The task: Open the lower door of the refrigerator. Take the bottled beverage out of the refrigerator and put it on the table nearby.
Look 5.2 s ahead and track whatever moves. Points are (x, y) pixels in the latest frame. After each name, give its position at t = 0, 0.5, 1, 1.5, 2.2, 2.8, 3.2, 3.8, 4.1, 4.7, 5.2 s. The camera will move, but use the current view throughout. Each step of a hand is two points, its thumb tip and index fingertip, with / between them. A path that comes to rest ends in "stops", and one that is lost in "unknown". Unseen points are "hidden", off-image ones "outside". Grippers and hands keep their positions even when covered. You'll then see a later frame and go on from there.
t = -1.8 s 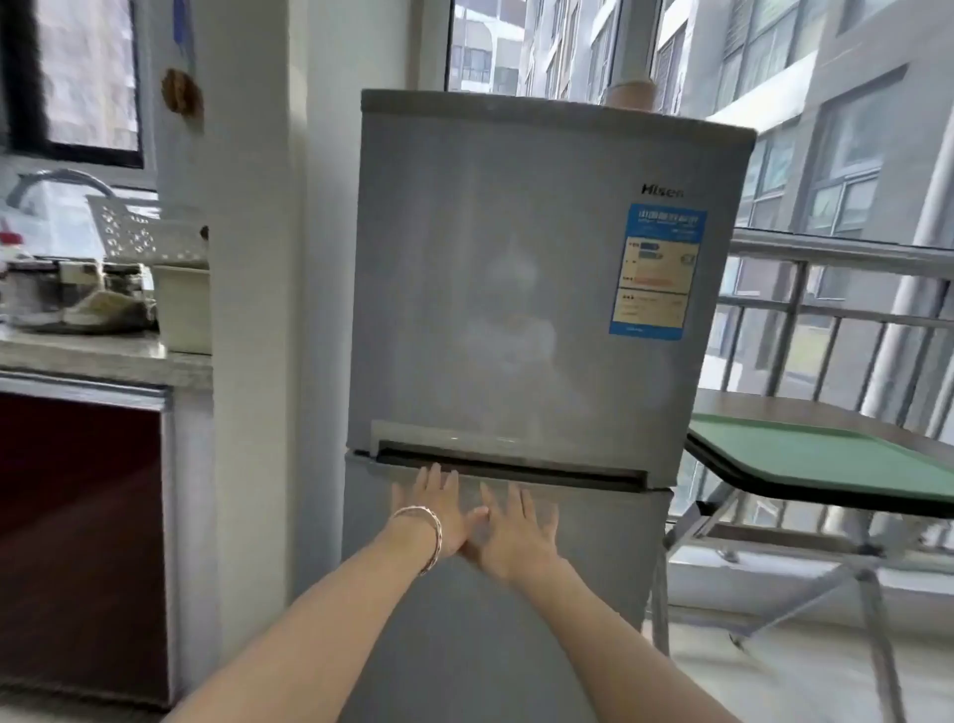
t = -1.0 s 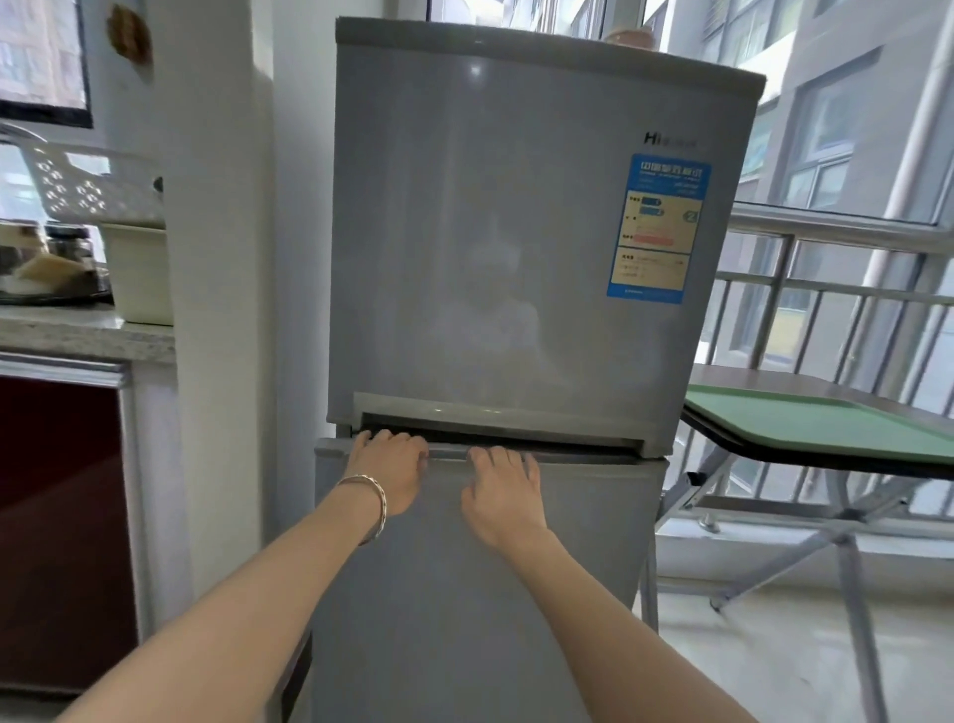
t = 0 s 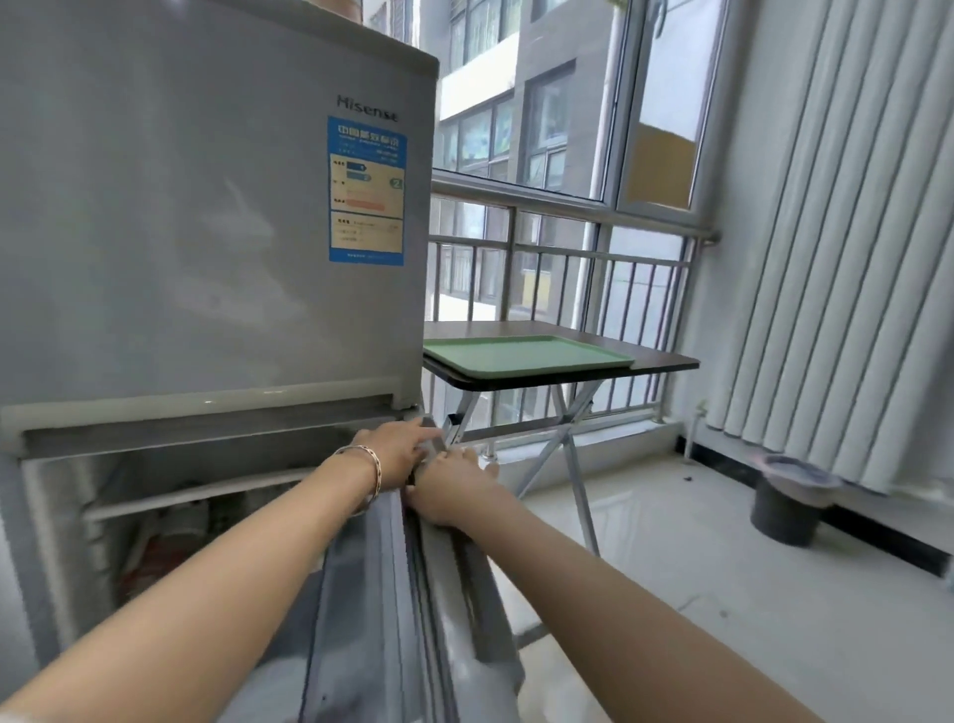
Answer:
grey lower refrigerator door: (432, 611) (549, 608) (555, 605) (514, 541) stops
unlabeled clear water bottle with green cap: hidden hidden (338, 507) (338, 507) (338, 507) (338, 513) (332, 494) (338, 497) (373, 414) (478, 276) (458, 291)
left hand: (426, 445)/(444, 436) (523, 459)/(520, 435) (520, 460)/(513, 427) (360, 474)/(347, 450) (300, 518)/(292, 519) (283, 527)/(281, 525) (291, 532)/(292, 517) (331, 495)/(327, 478) (372, 402)/(372, 399) (490, 265)/(464, 262) (469, 294)/(437, 297)
right hand: (414, 487)/(426, 451) (522, 497)/(543, 443) (532, 493)/(552, 440) (359, 492)/(362, 441) (328, 559)/(336, 525) (330, 544)/(334, 527) (323, 565)/(312, 542) (296, 448)/(304, 424) (356, 345)/(381, 340) (470, 319)/(473, 310) (446, 326)/(467, 312)

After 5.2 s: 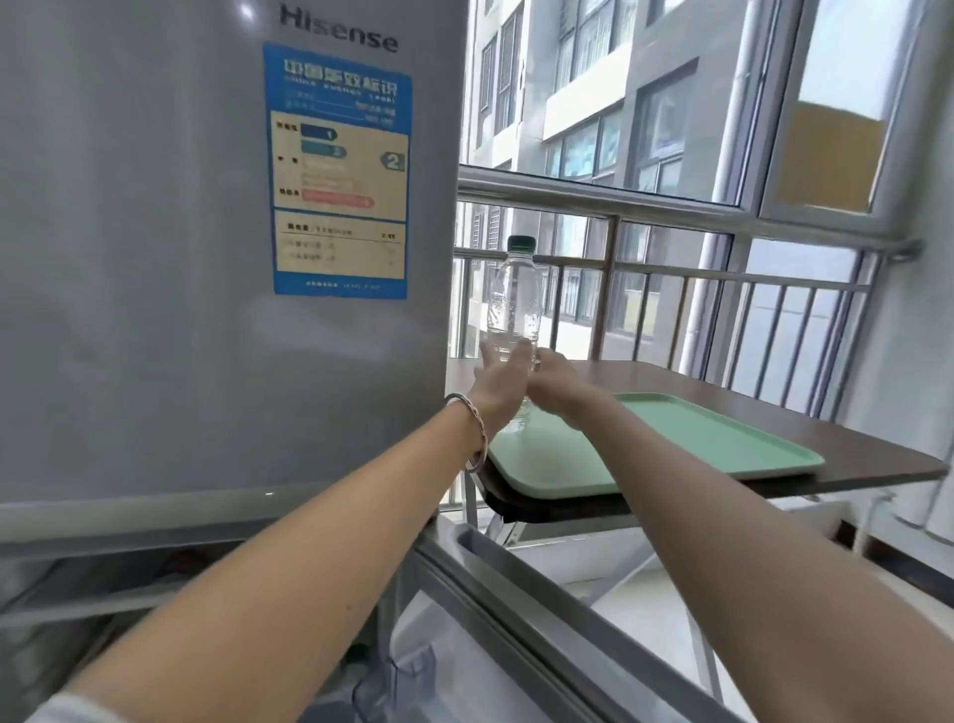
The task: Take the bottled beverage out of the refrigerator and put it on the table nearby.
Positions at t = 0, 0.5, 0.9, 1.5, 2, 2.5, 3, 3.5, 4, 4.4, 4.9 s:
water bottle with green-and-white label: (293, 617) (293, 617) (293, 617) (293, 617) (292, 609) (251, 649) (263, 634) (482, 315) (591, 329) (569, 336) (564, 352)
left hand: (527, 338)/(484, 338) (487, 335)/(501, 386) (284, 556)/(271, 623) (229, 667)/(222, 669) (231, 676)/(220, 678) (231, 702)/(233, 668) (267, 630)/(276, 591) (525, 294)/(482, 280) (585, 349)/(578, 380) (572, 362)/(555, 363) (564, 346)/(570, 370)
right hand: (491, 384)/(530, 359) (489, 336)/(491, 331) (240, 603)/(268, 583) (257, 704)/(273, 655) (265, 685)/(281, 652) (268, 676)/(243, 606) (205, 542)/(263, 493) (500, 315)/(489, 324) (546, 398)/(571, 382) (551, 388)/(585, 367) (567, 345)/(586, 330)

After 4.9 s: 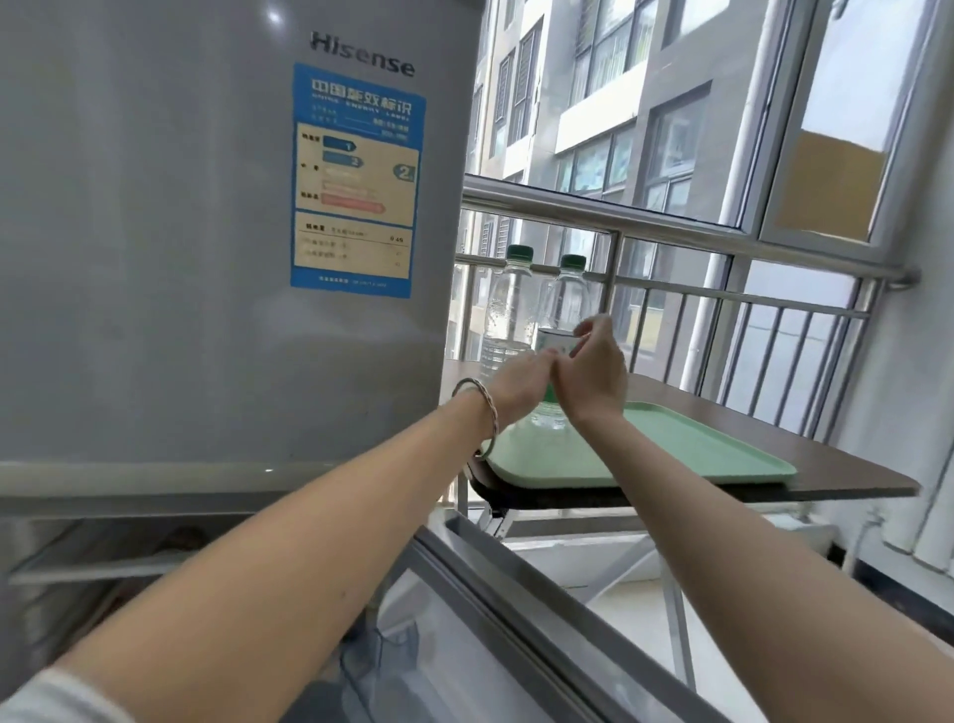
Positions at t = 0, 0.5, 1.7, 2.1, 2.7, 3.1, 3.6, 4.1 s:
clear square bottle with cartoon label: (238, 596) (238, 596) (239, 597) (224, 604) (234, 620) (444, 387) (617, 334) (617, 360)
left hand: (555, 349)/(560, 374) (350, 415)/(346, 488) (170, 638)/(176, 639) (158, 659)/(163, 660) (211, 628)/(240, 573) (450, 356)/(437, 364) (646, 305)/(588, 280) (580, 363)/(573, 386)
right hand: (559, 350)/(577, 336) (338, 444)/(343, 460) (211, 679)/(213, 623) (234, 671)/(209, 639) (191, 582)/(212, 500) (436, 296)/(462, 294) (580, 388)/(643, 345) (582, 394)/(636, 376)

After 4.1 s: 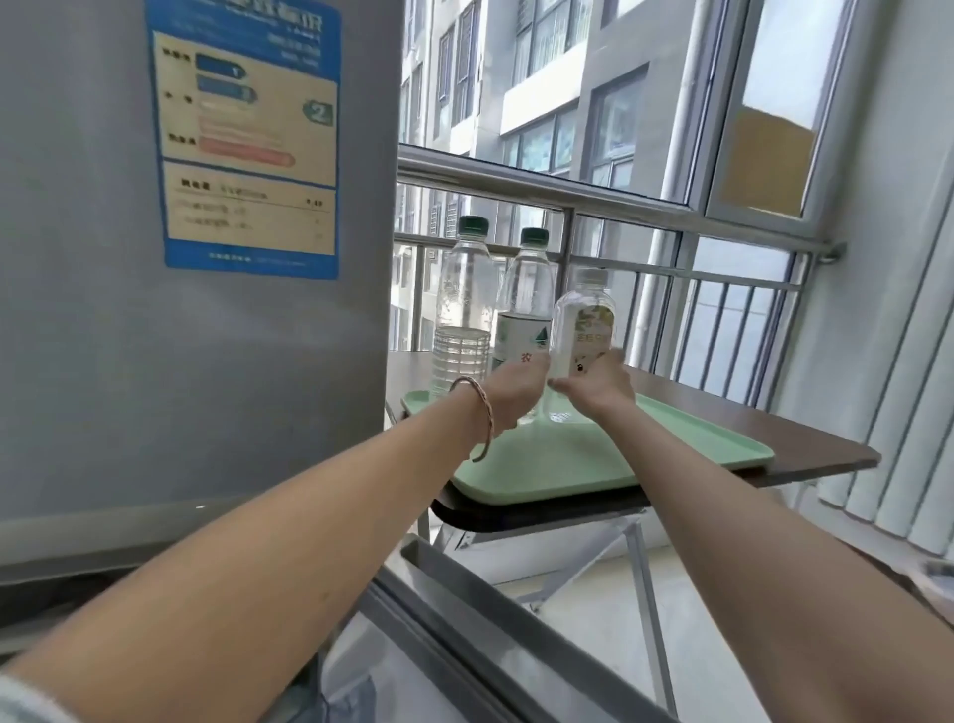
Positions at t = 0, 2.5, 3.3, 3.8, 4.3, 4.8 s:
water bottle with red cap and red label: hidden outside outside (143, 567) (509, 305) (489, 331)
left hand: (546, 348)/(538, 374) outside (6, 638)/outside (244, 334)/(199, 368) (455, 271)/(460, 293) (481, 379)/(497, 362)
right hand: (548, 382)/(603, 359) outside outside (163, 616)/(175, 538) (493, 335)/(515, 315) (466, 339)/(510, 321)

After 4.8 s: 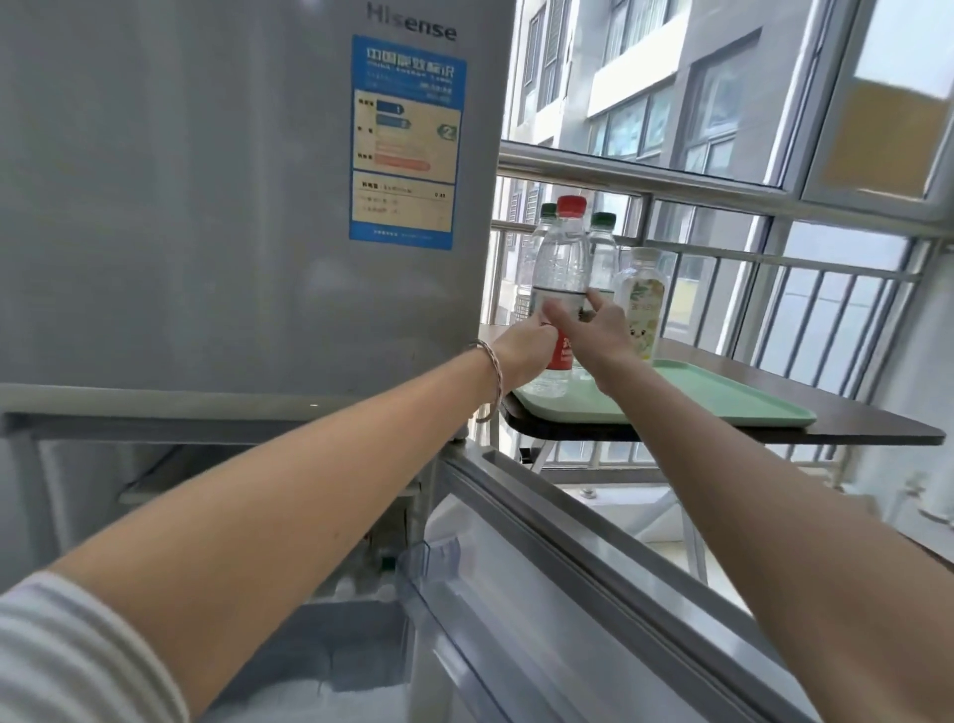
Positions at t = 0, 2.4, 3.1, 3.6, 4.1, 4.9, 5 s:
large green grape tea bottle with white cap: hidden (151, 557) (219, 571) (481, 279) (649, 297) (624, 302) (624, 302)
left hand: (551, 329)/(564, 320) (156, 564)/(143, 569) (289, 422)/(220, 423) (572, 63)/(515, 101) (632, 304)/(630, 324) (566, 330)/(572, 345) (522, 326)/(534, 343)
right hand: (541, 301)/(578, 291) (177, 601)/(170, 540) (280, 537)/(243, 527) (483, 306)/(447, 286) (635, 296)/(628, 303) (597, 265)/(587, 270) (522, 277)/(511, 291)

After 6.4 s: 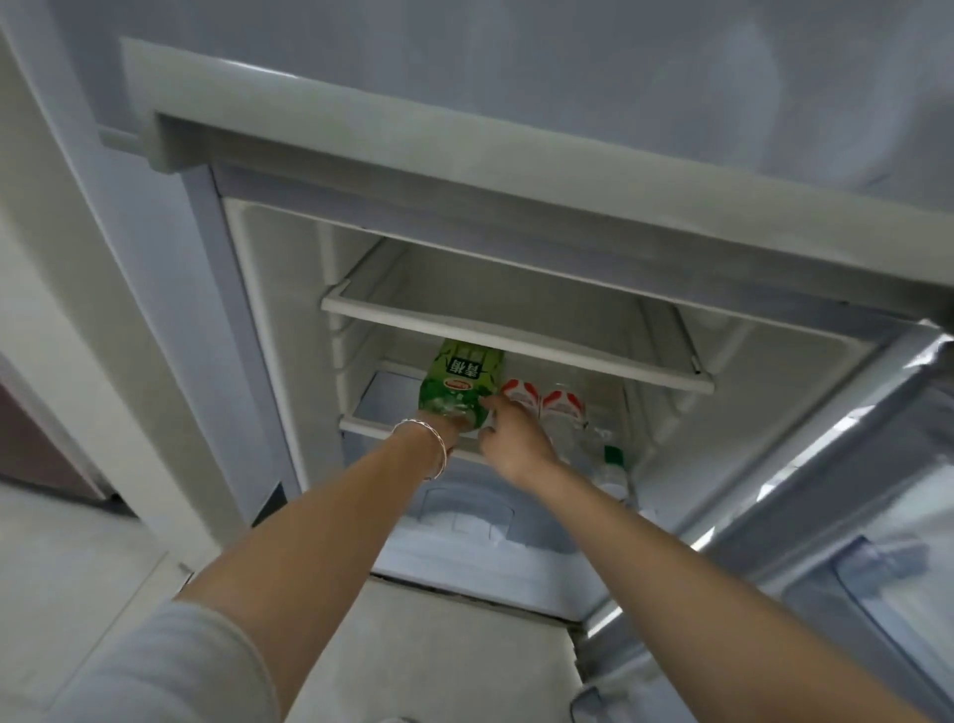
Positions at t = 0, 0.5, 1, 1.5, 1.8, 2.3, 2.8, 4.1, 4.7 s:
green plum tea bottle: (459, 383) (423, 421) (605, 328) hidden hidden outside outside hidden hidden
left hand: (475, 422)/(465, 433) (429, 345)/(380, 375) outside/(672, 11) unknown
right hand: (485, 431)/(480, 407) (425, 452)/(444, 380) (753, 473)/(613, 266) unknown

